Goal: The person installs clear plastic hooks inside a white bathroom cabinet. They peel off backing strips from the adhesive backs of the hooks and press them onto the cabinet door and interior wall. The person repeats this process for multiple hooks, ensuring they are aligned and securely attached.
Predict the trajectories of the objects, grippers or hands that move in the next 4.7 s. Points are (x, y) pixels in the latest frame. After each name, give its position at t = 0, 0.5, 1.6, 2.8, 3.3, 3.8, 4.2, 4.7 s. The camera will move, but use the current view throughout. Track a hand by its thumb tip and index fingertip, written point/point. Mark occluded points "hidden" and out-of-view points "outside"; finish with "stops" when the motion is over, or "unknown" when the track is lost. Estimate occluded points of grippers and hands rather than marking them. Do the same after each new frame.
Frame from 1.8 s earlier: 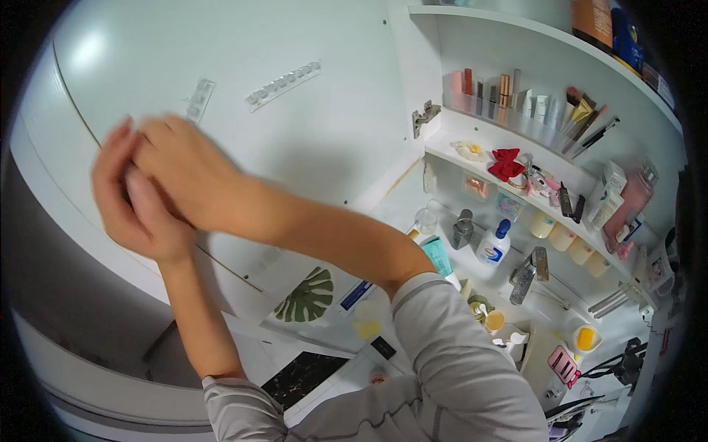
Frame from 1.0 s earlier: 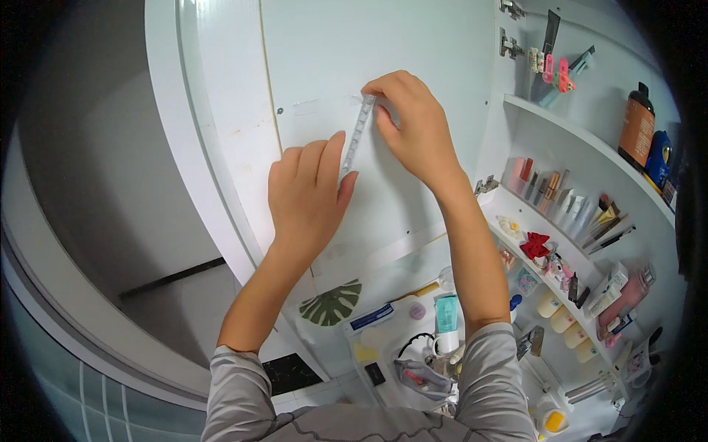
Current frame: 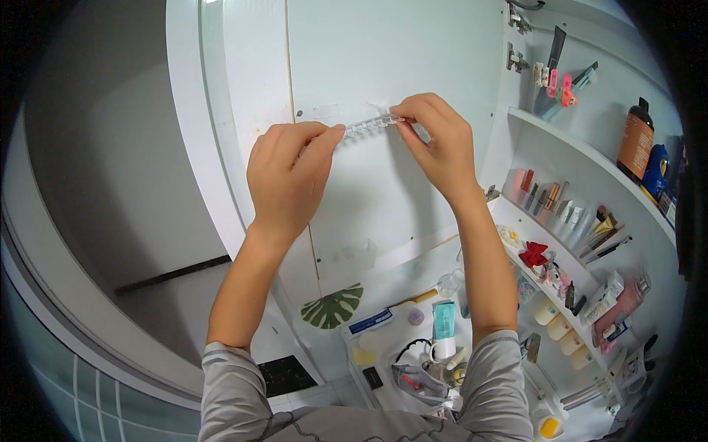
clear plastic hook strip: (368, 126) (384, 176) (247, 236) (283, 213) (389, 106) (373, 101) (378, 105) (360, 110)
small clear adhesive tape piece: hidden (375, 101) (375, 101) (375, 101) (378, 105) (380, 109) (383, 112) (379, 135)
left hand: (326, 143)/(339, 130) (343, 189)/(346, 176) (247, 211)/(262, 188) (309, 204)/(323, 190) (363, 111)/(364, 107) (355, 103)/(358, 99) (359, 104)/(366, 99) (356, 111)/(355, 108)
right hand: (401, 121)/(399, 114) (413, 181)/(410, 156) (397, 133)/(393, 110) (394, 108)/(385, 87) (395, 117)/(398, 89) (386, 109)/(388, 106) (388, 112)/(392, 112) (391, 141)/(394, 141)

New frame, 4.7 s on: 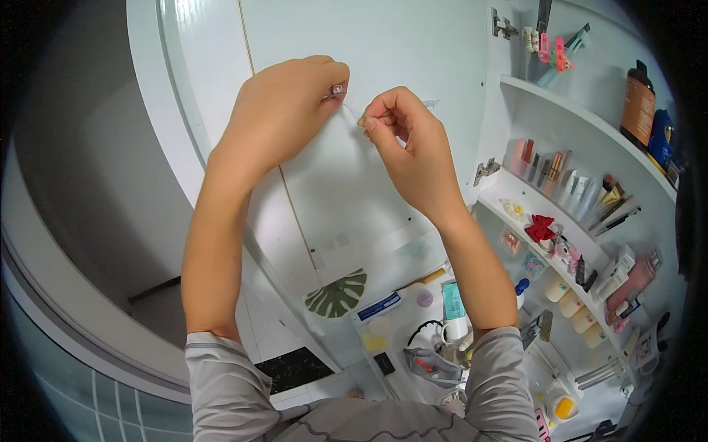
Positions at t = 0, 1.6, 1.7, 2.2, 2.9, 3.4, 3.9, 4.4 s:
clear plastic hook strip: (335, 92) (415, 309) (416, 311) (404, 278) (401, 280) (394, 348) (371, 297) (336, 293)
small clear adhesive tape piece: (353, 115) (454, 296) (456, 300) (445, 326) (423, 265) (420, 344) (375, 262) (331, 257)
left hand: (329, 93)/(329, 90) (445, 243)/(455, 260) (449, 248)/(457, 264) (419, 205)/(433, 243) (419, 204)/(445, 241) (430, 287)/(437, 327) (358, 220)/(382, 257) (306, 220)/(339, 247)
right hand: (369, 119)/(372, 119) (480, 278)/(494, 251) (483, 278)/(499, 250) (471, 282)/(476, 234) (440, 240)/(442, 212) (446, 306)/(441, 231) (375, 346)/(385, 280) (382, 350)/(400, 238)

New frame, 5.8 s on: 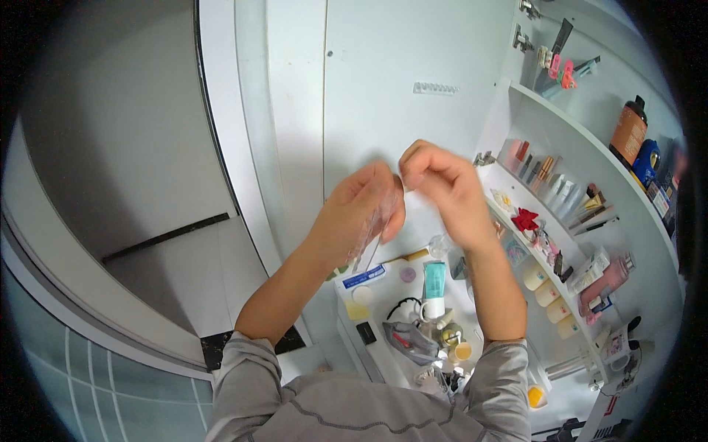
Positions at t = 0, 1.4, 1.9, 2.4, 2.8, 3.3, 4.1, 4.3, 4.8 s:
clear plastic hook strip: (371, 229) (329, 165) (329, 169) stops
left hand: (380, 164)/(384, 202) (329, 124)/(332, 147) (331, 126)/(335, 149) (328, 129)/(332, 150) (328, 130)/(333, 151) (328, 130)/(335, 150) (342, 136)/(341, 157) (331, 132)/(338, 156) (334, 133)/(338, 157)
right hand: (403, 182)/(412, 184) (362, 57)/(356, 50) (366, 59)/(359, 51) (380, 70)/(381, 61) (359, 64)/(348, 49) (362, 64)/(358, 54) (368, 62)/(353, 45) (370, 66)/(358, 58) (375, 75)/(368, 65)

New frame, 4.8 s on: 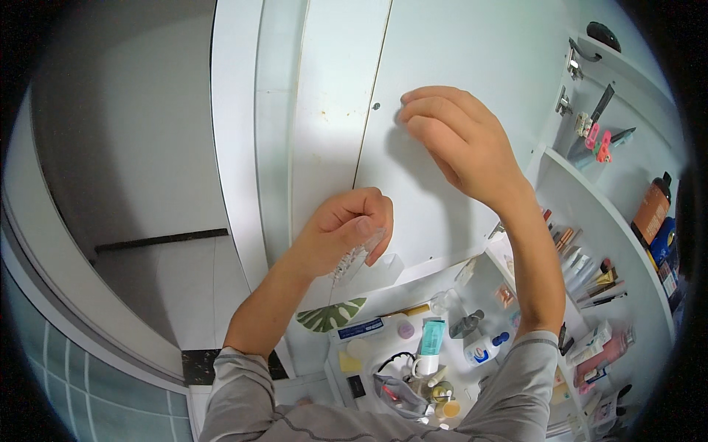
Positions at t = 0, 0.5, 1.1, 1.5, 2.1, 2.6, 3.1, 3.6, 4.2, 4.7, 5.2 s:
clear plastic hook strip: (353, 257) (355, 253) (354, 253) (354, 259) (349, 260) (349, 261) (354, 253) (355, 252) (351, 238) (409, 306) (480, 348)
clear adhesive tape strip: hidden hidden hidden hidden (413, 122) (423, 133) (433, 143) (447, 154) (529, 254) (469, 362) (474, 404)
left hand: (369, 218)/(364, 235) (365, 217)/(368, 233) (363, 219)/(364, 234) (367, 221)/(362, 239) (364, 220)/(362, 239) (368, 217)/(362, 237) (355, 208)/(369, 229) (353, 205)/(370, 225) (346, 179)/(366, 205) (419, 218)/(430, 263) (522, 293)/(515, 315)
right hand: (423, 138)/(418, 125) (421, 113)/(414, 103) (413, 125)/(412, 116) (418, 141)/(421, 134) (438, 169)/(439, 158) (452, 188)/(449, 177) (462, 206)/(463, 198) (479, 223)/(479, 217) (526, 248)/(532, 244) (469, 354)/(477, 349) (482, 400)/(490, 394)

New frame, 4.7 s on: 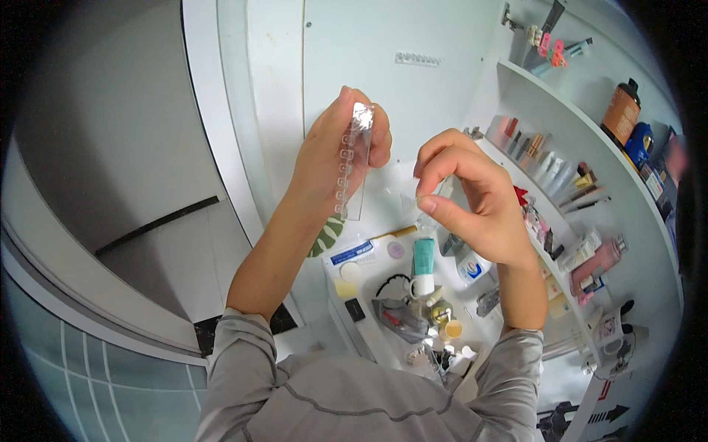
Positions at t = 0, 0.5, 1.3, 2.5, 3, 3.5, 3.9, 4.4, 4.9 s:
clear plastic hook strip: (353, 161) (438, 209) (463, 234) (462, 223) (459, 208) (455, 239) (461, 220) (472, 222) (469, 225)
clear adhesive tape strip: (415, 199) (439, 256) (501, 222) (503, 215) (503, 221) (540, 206) (524, 234) (471, 259) (460, 258)
left hand: (343, 85)/(362, 122) (461, 144)/(465, 173) (494, 246)/(491, 217) (482, 199)/(482, 198) (481, 210)/(480, 211) (482, 194)/(489, 199) (481, 169)/(501, 174) (503, 167)/(529, 173) (502, 172)/(528, 181)
right hand: (420, 203)/(425, 194) (453, 263)/(458, 253) (504, 241)/(514, 237) (551, 256)/(508, 229) (517, 226)/(522, 224) (545, 203)/(562, 206) (528, 232)/(541, 234) (478, 260)/(496, 264) (469, 256)/(487, 262)

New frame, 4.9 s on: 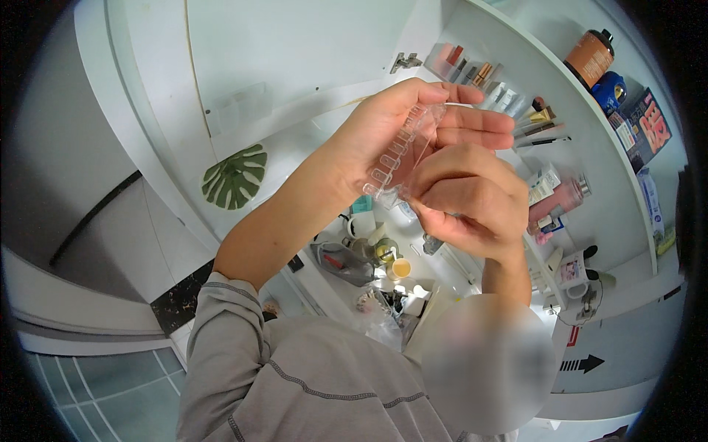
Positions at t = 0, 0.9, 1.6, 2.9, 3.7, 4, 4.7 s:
clear plastic hook strip: (403, 152) (398, 151) (400, 129) (446, 124) (398, 165) (367, 143) (317, 161)
clear adhesive tape strip: (391, 197) (386, 197) (394, 176) (432, 137) hidden hidden hidden
left hand: (444, 86)/(481, 100) (438, 79)/(480, 94) (408, 34)/(480, 54) (422, 147)/(437, 119) (373, 172)/(389, 150) (351, 133)/(377, 137) (309, 158)/(322, 149)
right hand: (403, 193)/(429, 201) (397, 190)/(416, 189) (398, 167)/(415, 166) (433, 153)/(460, 144) (531, 127)/(550, 126) (487, 160)/(495, 156) (425, 194)/(425, 183)

